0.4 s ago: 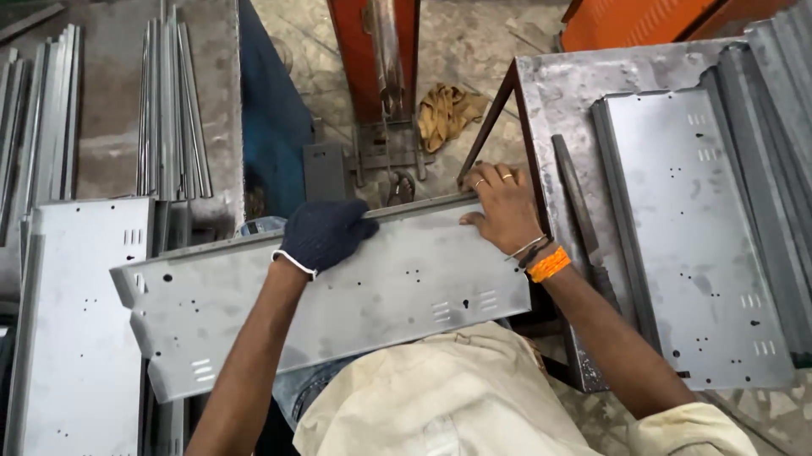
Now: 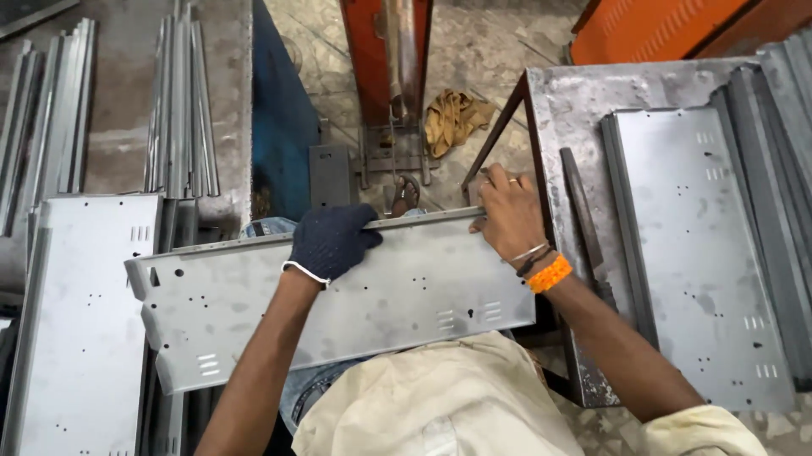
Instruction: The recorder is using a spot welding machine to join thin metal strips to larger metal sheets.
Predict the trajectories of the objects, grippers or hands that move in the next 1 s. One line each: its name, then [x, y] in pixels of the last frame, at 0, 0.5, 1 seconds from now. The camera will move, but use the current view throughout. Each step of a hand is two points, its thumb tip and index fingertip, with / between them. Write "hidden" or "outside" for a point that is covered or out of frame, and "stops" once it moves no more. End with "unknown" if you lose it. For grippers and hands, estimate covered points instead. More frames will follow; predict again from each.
thin metal strip: [378, 224] [382, 226] [509, 220]
right hand: [473, 228]/[486, 204] [434, 251]/[451, 205] [559, 221]/[570, 221]

